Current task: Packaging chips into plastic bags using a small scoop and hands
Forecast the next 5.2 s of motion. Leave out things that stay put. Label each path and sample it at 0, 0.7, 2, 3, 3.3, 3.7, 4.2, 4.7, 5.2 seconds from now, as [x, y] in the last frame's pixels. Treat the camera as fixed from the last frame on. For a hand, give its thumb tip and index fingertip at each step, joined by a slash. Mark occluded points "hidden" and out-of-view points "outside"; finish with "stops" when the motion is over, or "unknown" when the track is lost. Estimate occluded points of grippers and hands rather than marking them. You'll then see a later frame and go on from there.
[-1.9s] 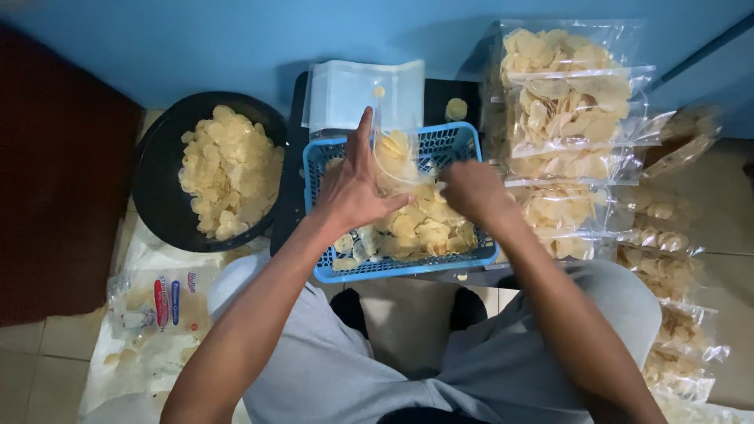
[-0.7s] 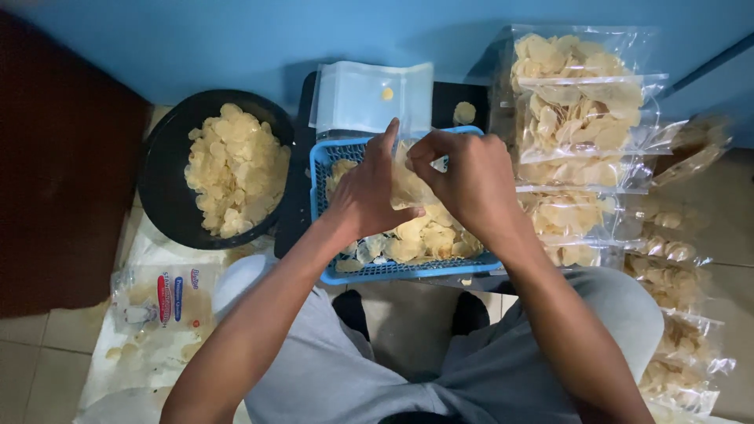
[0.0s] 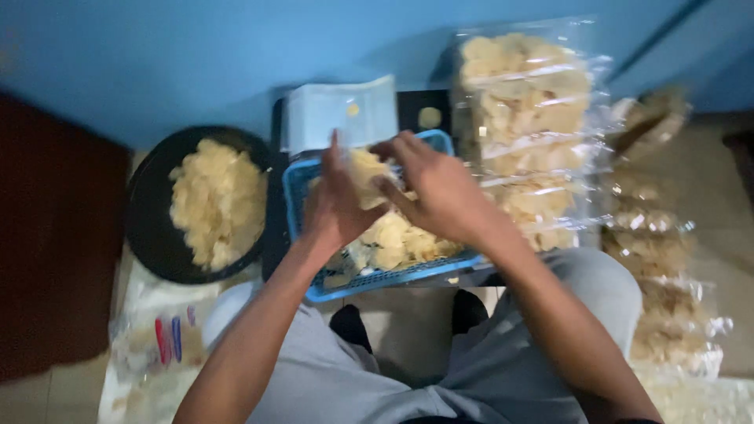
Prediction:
clear plastic bag filled with chips: [366, 177] [433, 199] [610, 251] [688, 231] stops
clear zip-top plastic bag: [342, 114] [342, 114] [342, 114] [342, 114] [342, 114] [342, 114] [386, 62] [361, 83] [358, 100]
left hand: [389, 202]/[337, 128] [437, 239]/[406, 176] [482, 286]/[466, 227] [478, 260]/[467, 202] [427, 178]/[414, 111] [359, 52]/[364, 18] [350, 99]/[364, 66] [325, 91]/[331, 85] [320, 113]/[321, 117]
right hand: [386, 184]/[380, 165] [468, 256]/[502, 150] [669, 262]/[661, 259] [700, 328]/[704, 331] [637, 374]/[628, 353] [608, 396]/[602, 382] unknown

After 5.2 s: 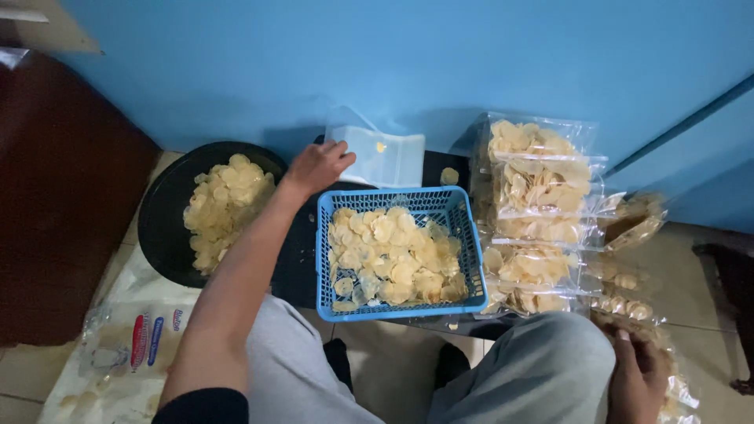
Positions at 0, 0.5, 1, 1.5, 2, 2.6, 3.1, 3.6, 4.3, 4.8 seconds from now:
clear zip-top plastic bag: [375, 147] [389, 133] [390, 142] [379, 174] [381, 156] [384, 157] [378, 161] [374, 185] [378, 172] [381, 165]
left hand: [340, 156]/[340, 160] [341, 157]/[340, 163] [357, 169]/[354, 177] [411, 175]/[399, 165] [416, 167]/[417, 163] [418, 168]/[417, 159] [422, 172]/[414, 166] [414, 177]/[415, 179] [421, 180]/[416, 183] [420, 177]/[409, 188]
right hand: [624, 340]/[618, 330] [621, 259]/[619, 246] [446, 153]/[446, 141] [421, 187]/[421, 178] [414, 184]/[421, 170] [432, 170]/[426, 167] [427, 175]/[422, 174] [428, 178]/[432, 153] [429, 171]/[435, 177] [430, 168]/[441, 166]

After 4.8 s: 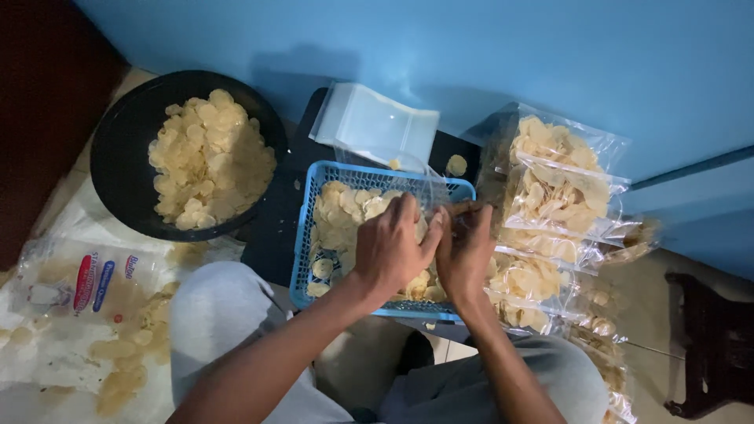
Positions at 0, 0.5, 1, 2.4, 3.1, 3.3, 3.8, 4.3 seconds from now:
clear zip-top plastic bag: [391, 188] [409, 161] [419, 161] [489, 226] [484, 240] [456, 238] [444, 242] [457, 245]
left hand: [433, 220]/[417, 227] [429, 222]/[424, 233] [443, 227]/[434, 237] [474, 321]/[465, 323] [453, 255]/[436, 258] [409, 189]/[403, 207] [386, 171]/[384, 209] [426, 216]/[418, 248]
right hand: [446, 212]/[458, 214] [450, 230]/[441, 210] [463, 220]/[439, 184] [485, 188]/[474, 170] [455, 199]/[464, 160] [413, 224]/[438, 175] [412, 222]/[434, 177] [446, 211]/[464, 166]

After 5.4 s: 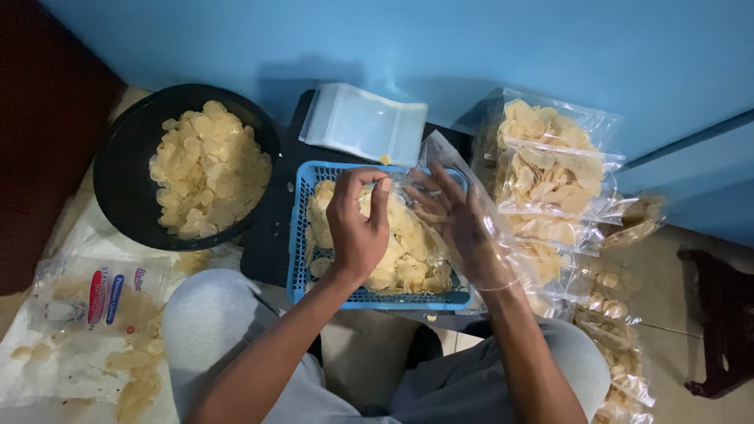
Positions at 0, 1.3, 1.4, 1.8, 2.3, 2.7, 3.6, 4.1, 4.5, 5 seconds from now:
clear zip-top plastic bag: [459, 214] [484, 204] [481, 203] [501, 217] [496, 223] [501, 219] [410, 170] [389, 191] [335, 114] [397, 124]
left hand: [383, 178]/[386, 179] [497, 330]/[462, 289] [483, 304]/[453, 283] [456, 281]/[449, 275] [463, 297]/[457, 298] [475, 288]/[446, 250] [356, 149]/[298, 129] [399, 223]/[432, 150] [361, 149]/[327, 51] [407, 148]/[388, 65]
right hand: [481, 189]/[432, 162] [481, 173]/[473, 135] [470, 164]/[475, 136] [512, 168]/[518, 132] [495, 175]/[491, 132] [486, 166]/[509, 132] [449, 218]/[450, 179] [415, 227]/[408, 216] [385, 225]/[383, 189] [359, 247]/[352, 208]

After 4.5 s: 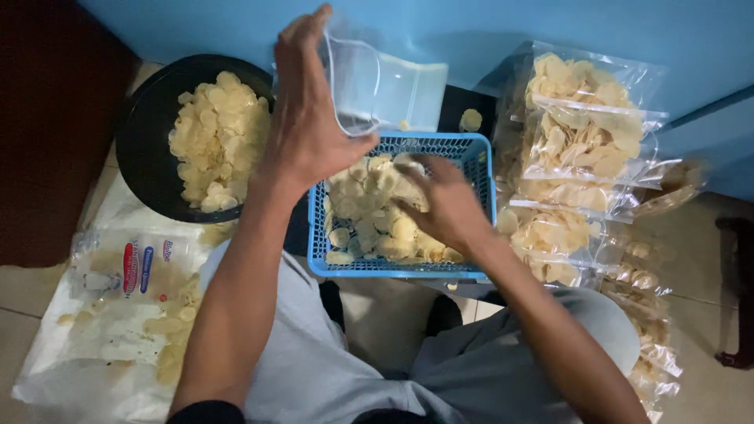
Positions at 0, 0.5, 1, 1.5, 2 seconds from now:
clear zip-top plastic bag: [344, 85] [409, 93] [414, 155] [411, 175] [413, 184]
left hand: [374, 123]/[331, 15] [421, 120]/[397, 28] [422, 195]/[398, 87] [419, 214]/[399, 114] [405, 210]/[407, 127]
right hand: [401, 201]/[398, 164] [377, 227]/[368, 187] [411, 243]/[442, 130] [411, 232]/[419, 157] [419, 216]/[430, 187]

